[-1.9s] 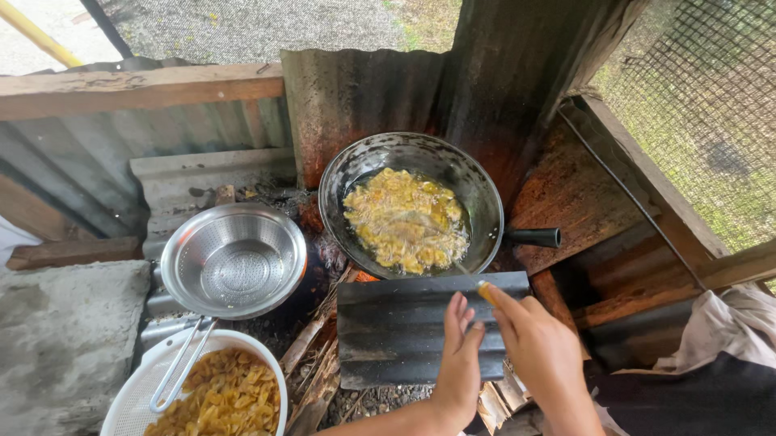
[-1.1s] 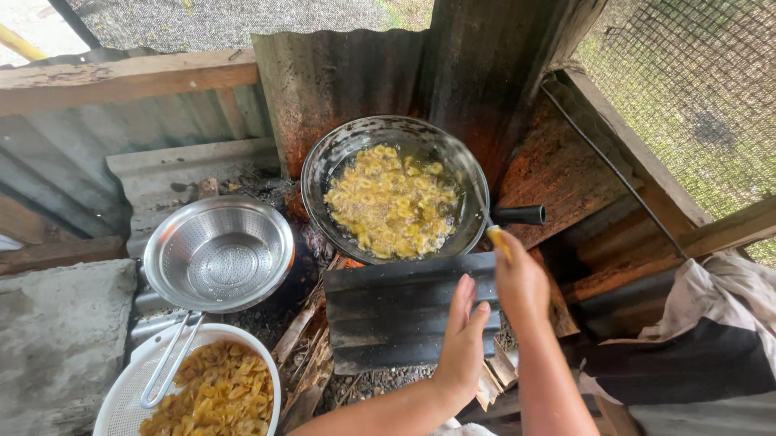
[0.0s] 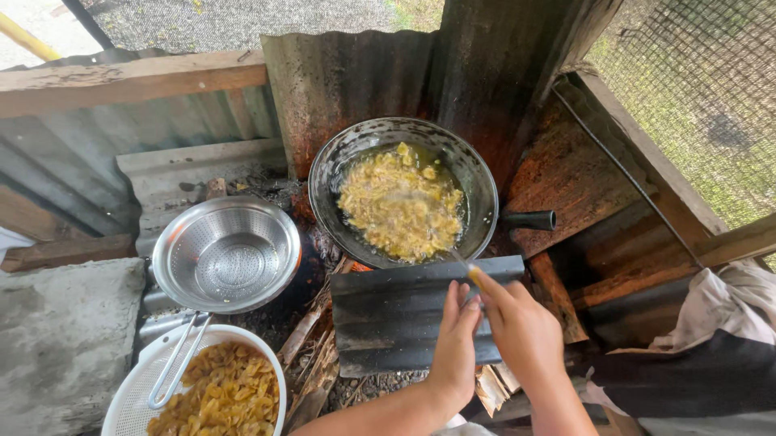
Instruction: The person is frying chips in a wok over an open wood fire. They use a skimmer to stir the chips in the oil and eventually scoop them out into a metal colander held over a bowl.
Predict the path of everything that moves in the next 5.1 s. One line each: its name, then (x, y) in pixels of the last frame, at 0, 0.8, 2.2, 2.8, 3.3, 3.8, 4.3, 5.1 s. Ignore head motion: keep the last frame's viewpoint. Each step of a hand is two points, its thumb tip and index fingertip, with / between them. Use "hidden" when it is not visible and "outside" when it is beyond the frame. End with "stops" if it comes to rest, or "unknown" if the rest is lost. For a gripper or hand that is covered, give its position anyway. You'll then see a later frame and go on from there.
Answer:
wire skimmer with yellow handle: (441, 245) (476, 266) (436, 241) (455, 243) (488, 212) (451, 199) (435, 238) (445, 239)
left hand: (471, 305)/(457, 287) (515, 335)/(501, 306) (482, 307)/(464, 287) (488, 314)/(476, 289) (494, 307)/(484, 280) (469, 284)/(452, 258) (471, 296)/(469, 280) (478, 308)/(471, 288)
right hand: (482, 302)/(474, 272) (544, 340)/(534, 305) (483, 288)/(476, 264) (501, 303)/(493, 276) (518, 267)/(519, 248) (471, 236)/(472, 221) (471, 287)/(458, 259) (486, 288)/(477, 264)

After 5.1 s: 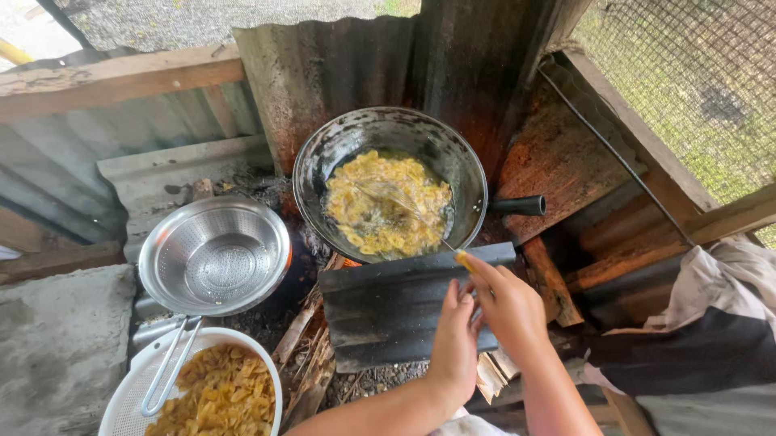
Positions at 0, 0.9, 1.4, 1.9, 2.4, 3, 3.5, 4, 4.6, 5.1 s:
wire skimmer with yellow handle: (430, 230) (452, 190) (425, 225) (429, 251) (456, 245) (488, 200) (452, 183) (422, 238) (457, 202) (438, 206)
left hand: (465, 298)/(459, 278) (471, 284)/(455, 257) (456, 288)/(445, 269) (471, 298)/(465, 275) (488, 311)/(479, 290) (487, 282)/(480, 260) (457, 252)/(442, 233) (451, 271)/(444, 255) (466, 280)/(459, 257) (470, 270)/(456, 251)
right hand: (473, 278)/(463, 254) (485, 243)/(486, 227) (473, 273)/(466, 250) (483, 301)/(475, 278) (508, 293)/(497, 269) (523, 254)/(520, 234) (478, 225)/(479, 210) (465, 278)/(454, 253) (490, 259)/(488, 236) (485, 249)/(475, 229)

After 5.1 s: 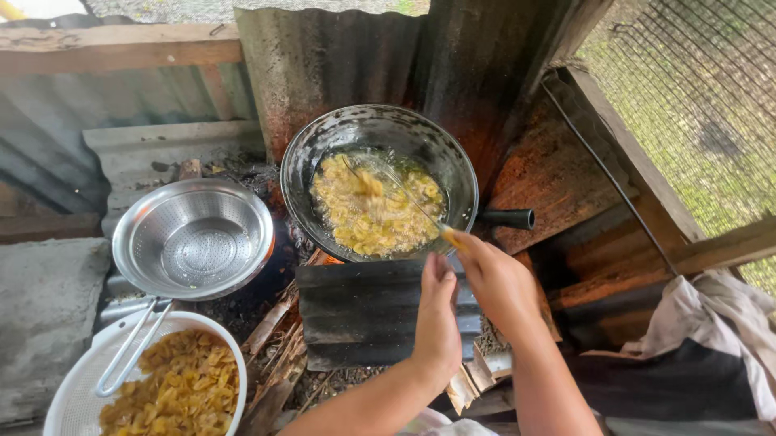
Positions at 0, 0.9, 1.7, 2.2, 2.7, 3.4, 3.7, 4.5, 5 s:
wire skimmer with yellow handle: (420, 208) (411, 248) (470, 197) (440, 175) (415, 227) (441, 248) (453, 251) (421, 178) (423, 231)
left hand: (446, 275)/(436, 255) (448, 308)/(439, 287) (471, 290)/(455, 262) (453, 274)/(434, 249) (459, 296)/(451, 270) (473, 312)/(463, 291) (480, 320)/(470, 296) (442, 243)/(427, 224) (448, 279)/(434, 262)
right hand: (462, 256)/(455, 235) (470, 314)/(461, 287) (496, 248)/(499, 231) (458, 219)/(461, 204) (456, 275)/(444, 251) (500, 312)/(490, 283) (520, 324)/(507, 292) (456, 232)/(460, 213) (468, 276)/(457, 249)

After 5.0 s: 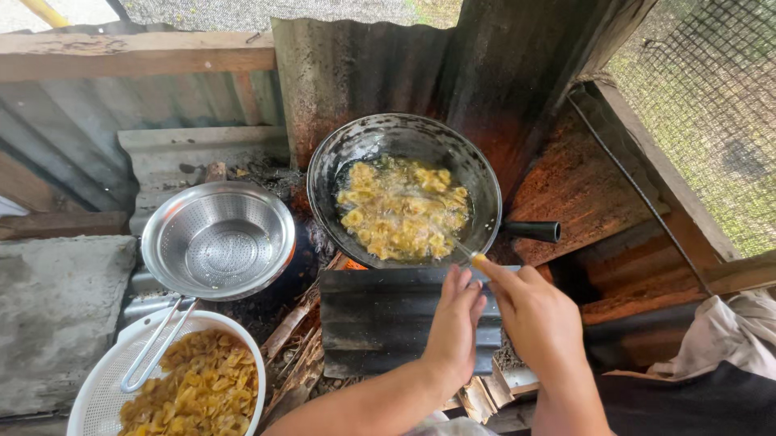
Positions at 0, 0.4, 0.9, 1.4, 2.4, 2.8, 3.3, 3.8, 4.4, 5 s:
wire skimmer with yellow handle: (449, 237) (447, 245) (446, 231) (462, 250) (455, 193) (446, 238) (460, 254) (481, 237) (479, 200) (419, 238)
left hand: (471, 287)/(456, 269) (475, 298)/(467, 289) (487, 300)/(492, 281) (488, 319)/(486, 301) (446, 290)/(439, 266) (470, 300)/(458, 278) (513, 315)/(500, 286) (527, 326)/(505, 300) (486, 297)/(467, 269) (477, 316)/(473, 284)
right hand: (494, 285)/(483, 257) (497, 302)/(483, 270) (487, 287)/(476, 258) (517, 325)/(510, 294) (470, 240)/(477, 227) (494, 294)/(490, 269) (512, 314)/(501, 285) (531, 295)/(528, 273) (506, 261)/(510, 245) (462, 290)/(455, 263)

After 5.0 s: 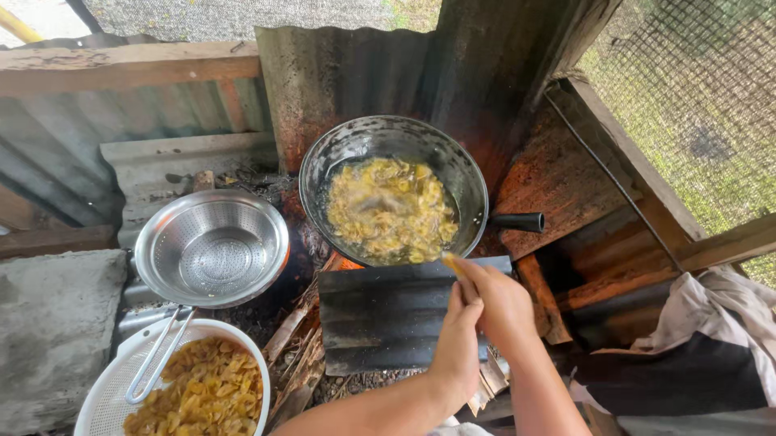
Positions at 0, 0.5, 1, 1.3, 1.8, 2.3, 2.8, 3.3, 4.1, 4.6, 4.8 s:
wire skimmer with yellow handle: (420, 234) (445, 224) (449, 202) (418, 218) (417, 226) (467, 250) (453, 259) (448, 218) (423, 246) (426, 235) (466, 214)
left hand: (478, 304)/(472, 275) (476, 303)/(464, 282) (464, 289)/(450, 261) (448, 278)/(430, 264) (461, 296)/(455, 278) (491, 316)/(493, 303) (500, 320)/(493, 290) (476, 297)/(459, 271) (469, 303)/(453, 277) (477, 301)/(477, 284) (476, 306)/(468, 280)
right hand: (463, 281)/(455, 256) (483, 272)/(480, 249) (480, 248)/(484, 234) (434, 241)/(435, 225) (456, 268)/(450, 248) (534, 318)/(523, 290) (513, 313)/(504, 285) (474, 262)/(480, 249) (474, 298)/(465, 271) (475, 299)/(459, 266) (499, 276)/(499, 255)

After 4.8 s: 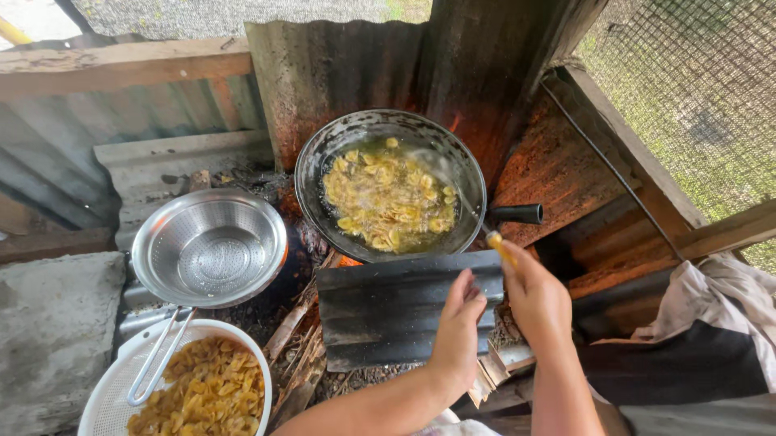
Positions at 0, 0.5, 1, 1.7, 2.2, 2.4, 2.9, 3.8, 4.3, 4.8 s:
wire skimmer with yellow handle: (468, 207) (454, 185) (452, 245) (457, 250) (437, 254) (461, 223) (450, 205) (436, 229) (486, 202) (449, 188)
left hand: (480, 299)/(471, 274) (466, 281)/(449, 255) (487, 314)/(472, 295) (501, 315)/(493, 286) (496, 314)/(490, 286) (492, 305)/(476, 282) (478, 286)/(461, 260) (470, 302)/(457, 286) (480, 295)/(476, 269) (466, 290)/(454, 261)
right hand: (502, 269)/(502, 248) (484, 236)/(486, 222) (505, 305)/(498, 279) (514, 316)/(507, 289) (502, 311)/(488, 284) (508, 278)/(508, 256) (487, 257)/(488, 243) (474, 283)/(468, 259) (515, 256)/(516, 240) (476, 233)/(478, 222)

